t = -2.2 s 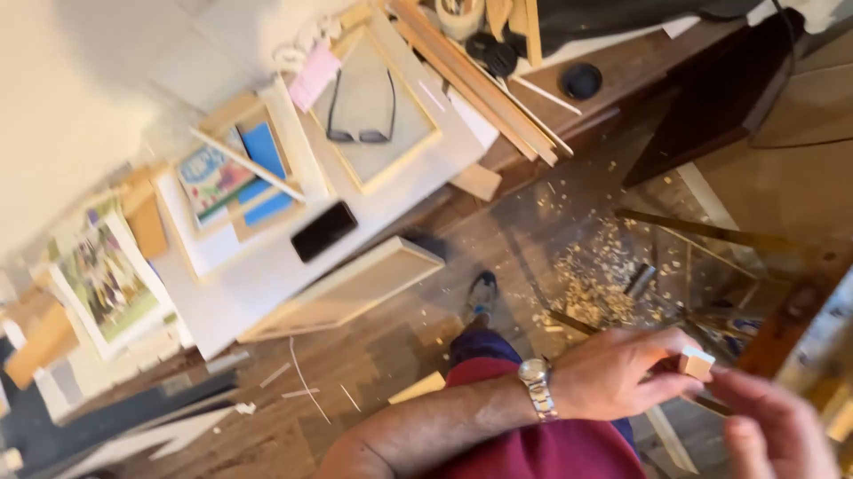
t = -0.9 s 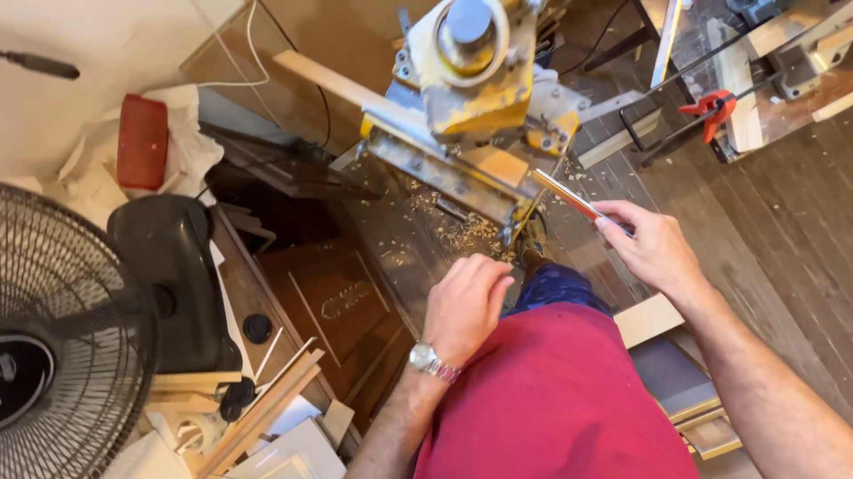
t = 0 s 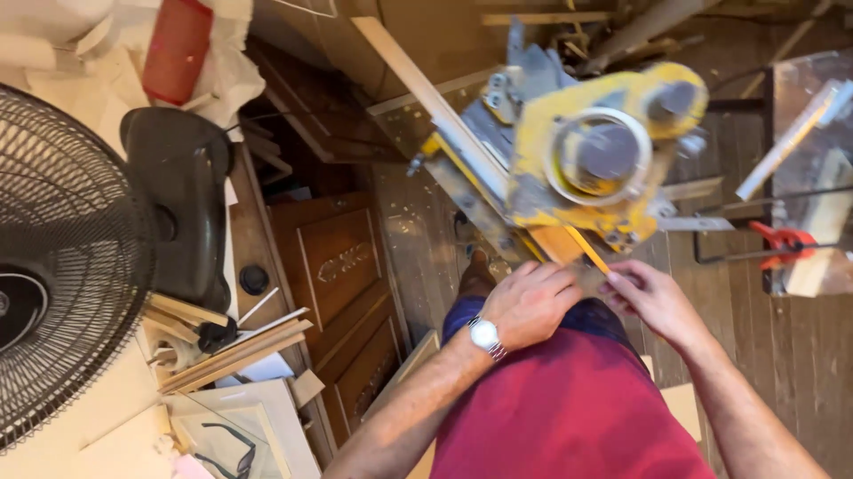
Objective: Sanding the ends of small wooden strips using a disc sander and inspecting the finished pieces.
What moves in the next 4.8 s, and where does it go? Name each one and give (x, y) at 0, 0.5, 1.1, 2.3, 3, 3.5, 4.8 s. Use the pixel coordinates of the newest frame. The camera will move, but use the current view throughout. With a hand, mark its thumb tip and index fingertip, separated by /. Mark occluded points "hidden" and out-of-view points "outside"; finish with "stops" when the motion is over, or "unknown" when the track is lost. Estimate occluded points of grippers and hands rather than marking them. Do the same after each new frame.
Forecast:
short white and gold wooden strip: (596, 258) (600, 269) (599, 265) (609, 267) (609, 269) (610, 269) (576, 363)
left hand: (568, 300)/(574, 296) (497, 162)/(492, 162) (469, 242)/(459, 246) (612, 271)/(605, 261) (603, 274)/(603, 265) (610, 273)/(606, 265) (553, 377)/(579, 360)
right hand: (610, 276)/(603, 272) (609, 280)/(600, 276) (608, 275)/(602, 272) (598, 262)/(603, 292) (599, 263)/(604, 291) (600, 264)/(602, 288) (576, 379)/(579, 359)

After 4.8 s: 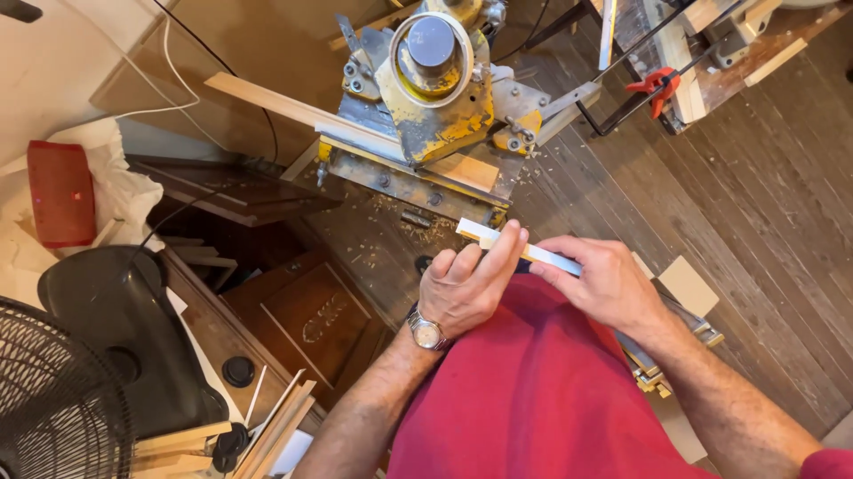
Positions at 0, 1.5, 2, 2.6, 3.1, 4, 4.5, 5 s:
short white and gold wooden strip: (528, 250) (528, 214) (515, 179) (508, 166) (517, 166) stops
left hand: (509, 266)/(523, 240) (505, 221)/(520, 197) (514, 181)/(520, 168) (535, 174)/(513, 152) (532, 169)/(517, 151) (522, 172)/(516, 150) (521, 165)/(511, 148) (524, 162)/(505, 147)
right hand: (541, 268)/(535, 250) (539, 235)/(530, 211) (537, 202)/(534, 194) (534, 181)/(529, 187) (531, 177)/(529, 188) (536, 178)/(529, 195) (546, 178)/(548, 201) (531, 172)/(543, 196)

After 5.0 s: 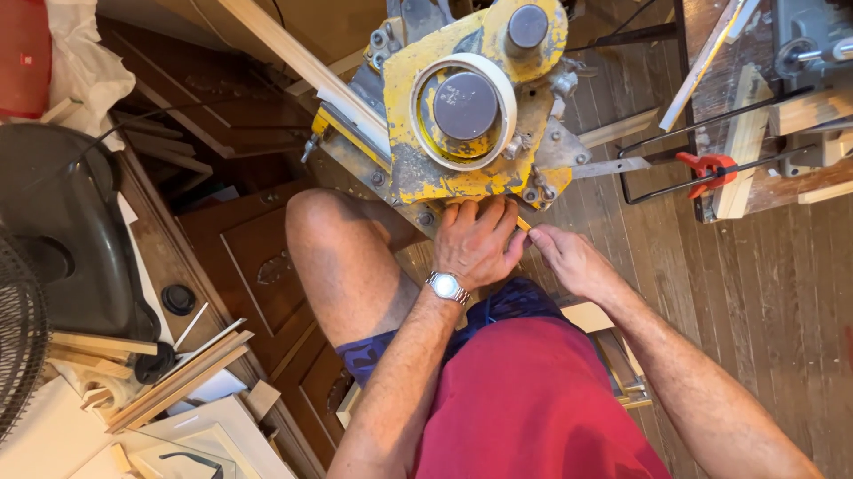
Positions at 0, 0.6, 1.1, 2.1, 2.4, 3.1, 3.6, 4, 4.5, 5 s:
short white and gold wooden strip: (521, 222) (516, 215) (512, 213) (512, 216) (513, 215) (512, 219) (514, 218) (558, 253) (558, 261) (558, 264)
left hand: (526, 231)/(513, 203) (526, 229)/(508, 195) (524, 228)/(505, 196) (520, 229)/(503, 196) (521, 228)/(503, 197) (521, 232)/(504, 201) (523, 232)/(505, 202) (549, 280)/(555, 251) (553, 286)/(563, 263) (560, 293)/(569, 274)
right hand: (532, 229)/(535, 255) (528, 218)/(531, 254) (522, 217)/(527, 251) (520, 218)/(525, 255) (521, 219)/(526, 255) (521, 218)/(528, 257) (524, 219)/(529, 253) (566, 274)/(574, 259) (568, 281)/(572, 269) (565, 283)/(569, 272)

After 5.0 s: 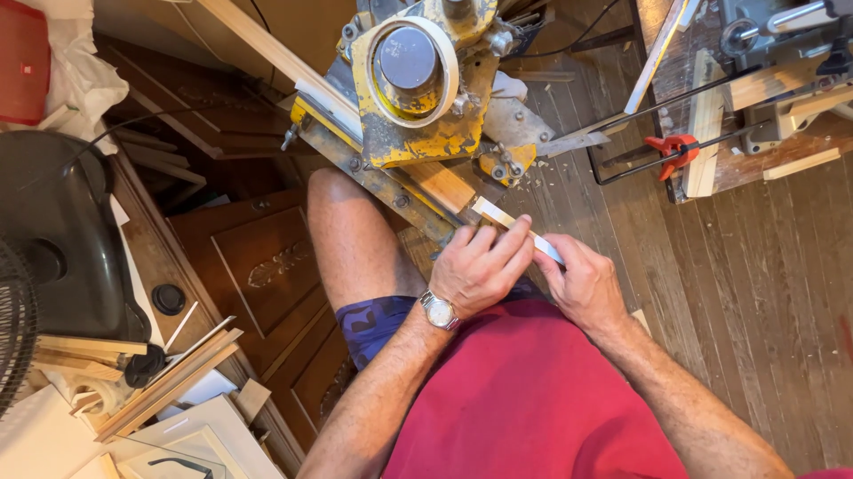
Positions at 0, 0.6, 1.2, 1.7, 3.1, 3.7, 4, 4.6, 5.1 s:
short white and gold wooden strip: (525, 232) (516, 226) (486, 195) (481, 192) stops
left hand: (522, 250)/(532, 234) (502, 229)/(511, 211) (494, 203)/(482, 183) (496, 209)/(473, 172) (485, 202)/(466, 172) stops
right hand: (536, 254)/(540, 244) (531, 244)/(532, 239) (500, 204)/(500, 232) (488, 196)/(489, 229) stops

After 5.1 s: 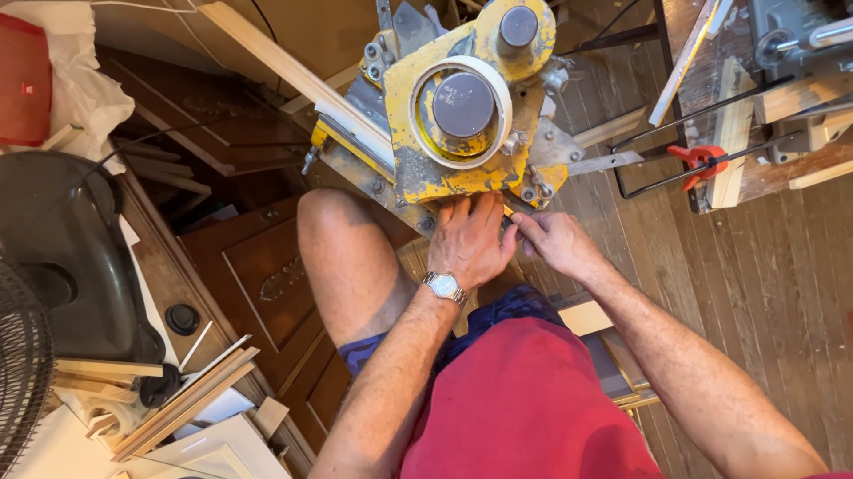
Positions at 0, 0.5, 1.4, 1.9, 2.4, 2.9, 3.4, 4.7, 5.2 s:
short white and gold wooden strip: (508, 210) (509, 211) (536, 287) (499, 345) (502, 324) (517, 246) (517, 214) stops
left hand: (516, 228)/(500, 197) (515, 229)/(503, 194) (523, 303)/(531, 286) (478, 367)/(492, 351) (484, 340)/(497, 325) (484, 297)/(502, 280) (515, 237)/(524, 222) (506, 270)/(510, 208) (503, 272)/(505, 209)
right hand: (518, 215)/(520, 245) (519, 215)/(524, 249) (547, 304)/(558, 294) (507, 353)/(520, 334) (504, 330)/(507, 314) (526, 268)/(528, 248) (531, 237)/(527, 226) (521, 221)/(524, 246) (518, 218)/(524, 246)

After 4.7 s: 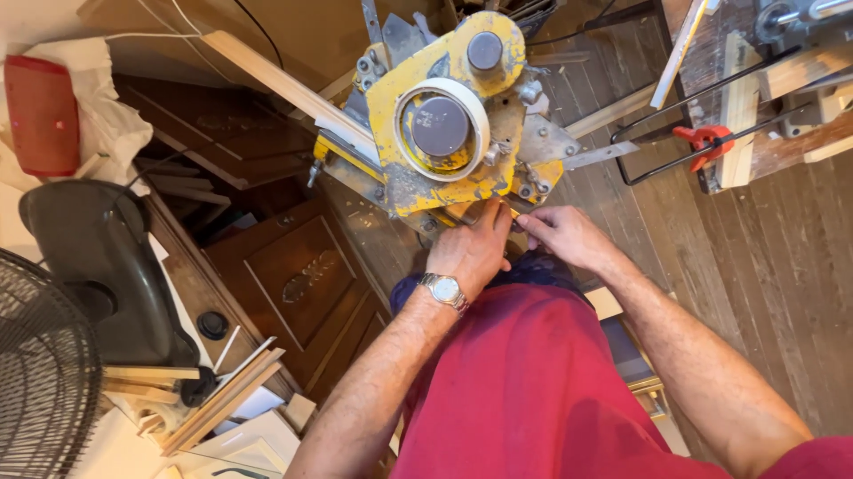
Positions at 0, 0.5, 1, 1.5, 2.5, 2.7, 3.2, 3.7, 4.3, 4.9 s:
left hand: (507, 268)/(507, 207) (505, 269)/(503, 208) (506, 267)/(505, 208) (504, 229)/(502, 197) (501, 227)/(504, 198) (504, 227)/(509, 202) (500, 219)/(501, 189) (499, 228)/(506, 198) (503, 225)/(503, 194) (508, 263)/(505, 201)

